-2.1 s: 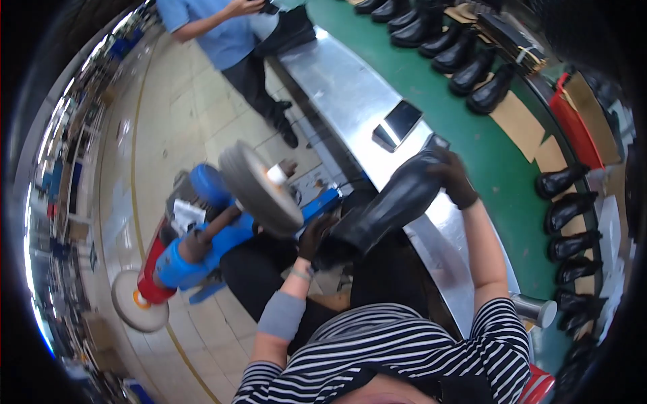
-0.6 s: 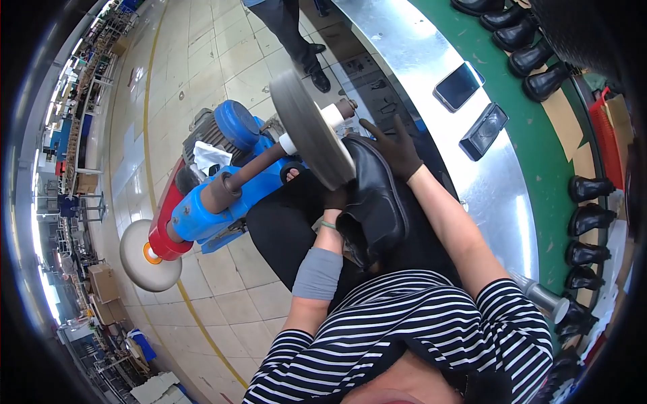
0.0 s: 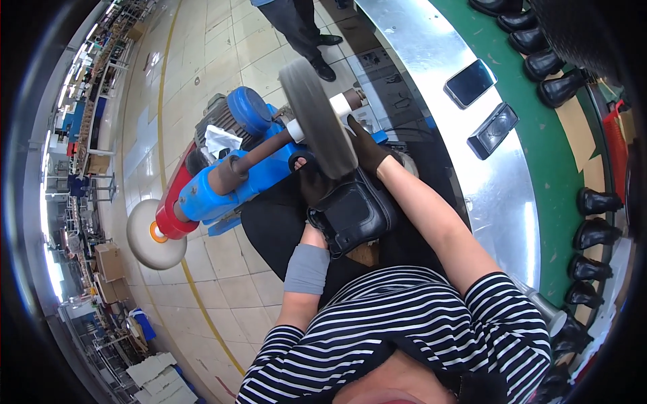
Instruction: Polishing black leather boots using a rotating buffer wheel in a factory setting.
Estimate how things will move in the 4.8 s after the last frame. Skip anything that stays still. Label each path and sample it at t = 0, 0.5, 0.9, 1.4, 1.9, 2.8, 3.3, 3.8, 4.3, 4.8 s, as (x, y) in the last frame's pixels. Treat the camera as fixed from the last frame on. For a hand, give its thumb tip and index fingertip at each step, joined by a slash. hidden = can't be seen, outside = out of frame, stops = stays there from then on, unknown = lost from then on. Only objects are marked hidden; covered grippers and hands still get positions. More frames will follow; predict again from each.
black leather ankle boot: (352, 207) (371, 196) (350, 200) (366, 188) (368, 212) (396, 180) (355, 200) (381, 202) (372, 214) (365, 174)
left hand: (315, 162)/(327, 152) (333, 162)/(343, 152) (320, 161)/(331, 151) (339, 166)/(349, 157) (354, 165)/(365, 164) (360, 147)/(362, 135) (337, 160)/(335, 150) (359, 165)/(355, 154) (345, 208)/(363, 204) (357, 164)/(372, 160)
right hand: (349, 116)/(326, 128) (400, 115)/(362, 121) (343, 131)/(333, 118) (390, 109)/(362, 114) (380, 211)/(378, 166) (393, 199)/(382, 189) (387, 224)/(350, 177) (404, 240)/(383, 185) (409, 188)/(414, 159) (370, 149)/(365, 138)

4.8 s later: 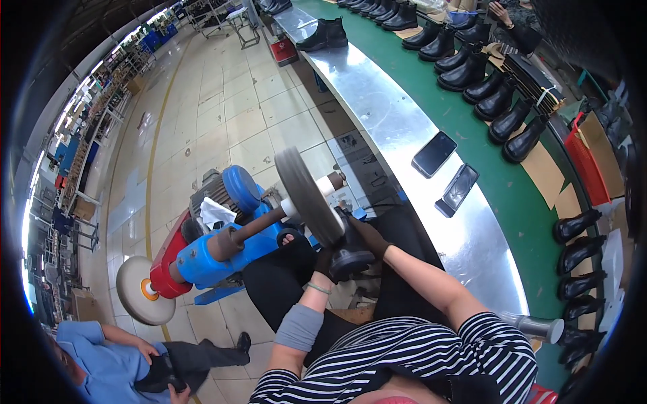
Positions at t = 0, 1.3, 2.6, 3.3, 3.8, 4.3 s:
black leather ankle boot: (349, 249) (351, 277) (374, 263) (354, 256) (328, 255) (360, 262)
left hand: (341, 241)/(355, 237) (327, 265)/(337, 259) (325, 249)/(334, 243) (341, 234)/(342, 226) (300, 236)/(305, 226) (346, 244)/(348, 237)
right hand: (352, 227)/(347, 218) (361, 234)/(353, 220) (358, 248)/(360, 211) (381, 265)/(367, 254) (353, 258)/(332, 254) (383, 285)/(384, 253)

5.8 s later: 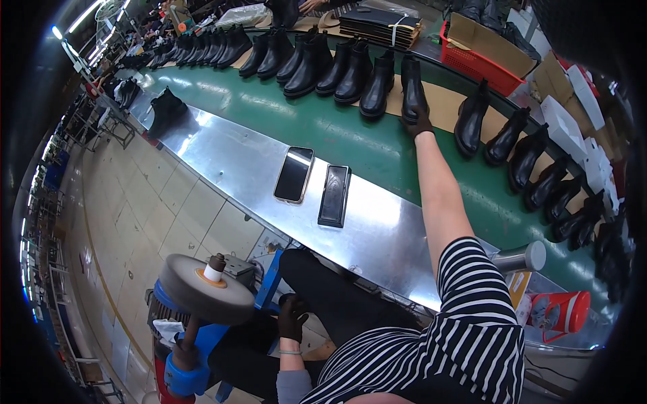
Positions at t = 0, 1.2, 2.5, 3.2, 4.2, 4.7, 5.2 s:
black leather ankle boot: (412, 91) (290, 317) (290, 308) (300, 303) (280, 327) (294, 312) (295, 325)
left hand: (290, 301)/(296, 297) (261, 309)/(265, 295) (255, 301)/(262, 287) (266, 297)/(274, 287) (258, 308)/(263, 297) (271, 309)/(263, 300) (273, 318)/(280, 305)
right hand: (409, 105)/(416, 103) (242, 269)/(236, 280) (247, 259)/(239, 277) (319, 328)/(287, 289) (298, 334)/(257, 326) (320, 326)/(281, 312) (287, 299)/(279, 286)

